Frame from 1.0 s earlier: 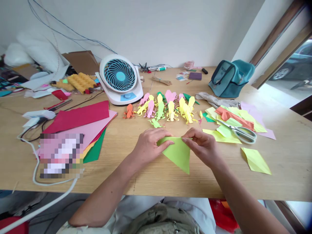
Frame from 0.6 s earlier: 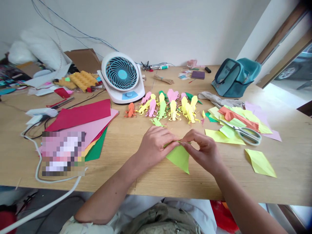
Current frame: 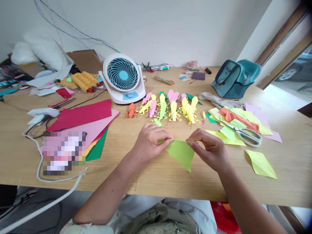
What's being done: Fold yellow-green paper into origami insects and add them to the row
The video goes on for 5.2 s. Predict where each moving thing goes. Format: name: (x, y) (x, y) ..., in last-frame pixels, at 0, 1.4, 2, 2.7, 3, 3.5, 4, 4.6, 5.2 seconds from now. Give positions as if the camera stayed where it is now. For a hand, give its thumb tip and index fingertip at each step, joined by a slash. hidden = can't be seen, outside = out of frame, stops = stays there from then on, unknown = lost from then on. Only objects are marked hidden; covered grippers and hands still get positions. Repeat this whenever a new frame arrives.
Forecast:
yellow-green paper sheet: (181, 152) (169, 149) (164, 145) (163, 147) (163, 150) (163, 157) (164, 158) (167, 169) (176, 172)
left hand: (172, 139)/(171, 143) (166, 137)/(164, 123) (174, 140)/(170, 138) (168, 135)/(164, 129) (169, 138)/(164, 127) (166, 139)/(164, 134) (165, 136)/(166, 135) (165, 150)/(166, 141) (172, 145)/(170, 151)
right hand: (189, 143)/(189, 146) (180, 139)/(180, 145) (177, 142)/(178, 148) (174, 142)/(177, 149) (173, 143)/(176, 149) (171, 147)/(176, 153) (172, 146)/(176, 153) (171, 152)/(175, 157) (180, 153)/(183, 160)

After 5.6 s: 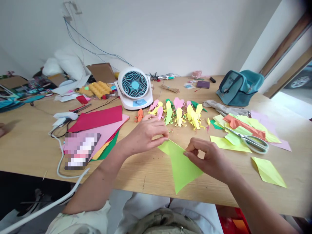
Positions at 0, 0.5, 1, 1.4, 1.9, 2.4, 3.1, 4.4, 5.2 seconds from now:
yellow-green paper sheet: (181, 164) (178, 160) (173, 161) (170, 158) (166, 157) (166, 165) (172, 164) (170, 157) (171, 156)
white-handled scissors: (249, 141) (249, 141) (249, 141) (249, 141) (249, 141) (249, 141) (249, 141) hidden (241, 145)
left hand: (167, 138)/(167, 141) (169, 128)/(169, 130) (177, 137)/(167, 140) (172, 133)/(163, 137) (166, 133)/(161, 135) (168, 141)/(167, 140) (177, 167)/(174, 149) (179, 159)/(170, 143) (180, 156)/(170, 142)
right hand: (185, 153)/(189, 159) (184, 149)/(188, 155) (179, 151)/(180, 156) (178, 151)/(186, 161) (178, 153)/(188, 164) (179, 163)/(175, 158) (189, 191)/(181, 183) unknown

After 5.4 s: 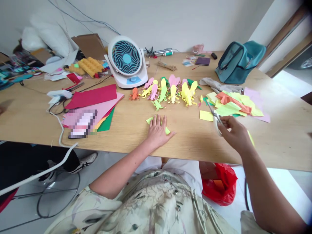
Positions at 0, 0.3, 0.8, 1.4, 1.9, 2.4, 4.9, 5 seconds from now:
yellow-green paper sheet: (161, 126) (161, 127) (162, 138) (161, 141) (155, 130) (153, 124) stops
white-handled scissors: (217, 120) (205, 126) (207, 134) (197, 155) (192, 159) (186, 162) (178, 161) (178, 161)
left hand: (175, 133)/(165, 117) (177, 137)/(171, 120) (171, 139)/(169, 121) (154, 157)/(162, 144) (143, 131)/(148, 130) (141, 124)/(144, 124) (165, 137)/(163, 136) (165, 137)/(163, 136)
right hand: (217, 125)/(218, 122) (206, 130)/(201, 128) (206, 140)/(199, 135) (202, 161)/(187, 160) unknown

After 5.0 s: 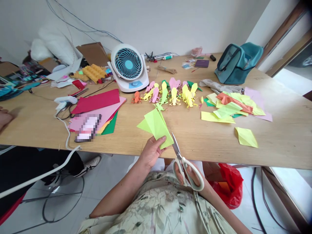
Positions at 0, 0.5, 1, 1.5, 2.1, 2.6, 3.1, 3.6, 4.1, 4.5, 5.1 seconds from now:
yellow-green paper sheet: (156, 127) (158, 128) (159, 130) (160, 132) (161, 134) (160, 137) (160, 137) (159, 135) (159, 136) (159, 138) (160, 140)
white-handled scissors: (182, 161) (181, 161) (180, 159) (180, 157) (181, 158) (179, 160) (179, 157) (177, 151) (177, 151) (178, 150) (180, 148)
left hand: (168, 138)/(166, 136) (170, 141)/(170, 138) (172, 144)/(172, 141) (174, 148)/(174, 146) (175, 152)/(174, 150) (163, 138)/(163, 136) (165, 140)/(166, 137) (165, 138)/(167, 136) (166, 141)/(167, 142) (167, 143)/(168, 144) (168, 145)/(169, 150)

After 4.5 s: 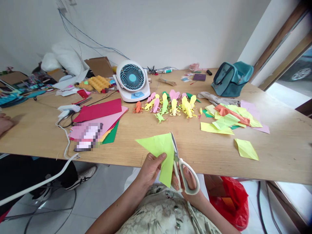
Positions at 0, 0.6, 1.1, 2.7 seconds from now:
yellow-green paper sheet: (160, 149) (161, 151) (158, 140) (154, 120)
white-handled scissors: (179, 162) (181, 160) (188, 144) (264, 127)
left hand: (168, 154)/(169, 156) (169, 156)/(171, 161) (166, 145)/(163, 140) (158, 124)/(158, 124)
right hand: (184, 168)/(171, 176) (186, 165)/(172, 172) (181, 156)/(181, 146) (249, 123)/(256, 126)

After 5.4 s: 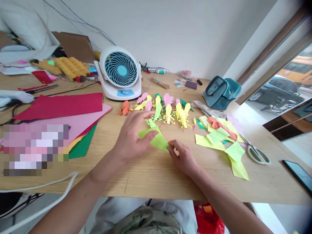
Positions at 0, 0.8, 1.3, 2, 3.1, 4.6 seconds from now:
yellow-green paper sheet: (156, 138) (158, 138) (160, 141) (153, 142) (154, 143) (159, 164)
right hand: (170, 149)/(168, 149) (170, 147)/(169, 145) (170, 149)/(168, 140) (170, 154)/(165, 151) (172, 151)/(170, 154) (169, 166)/(164, 156)

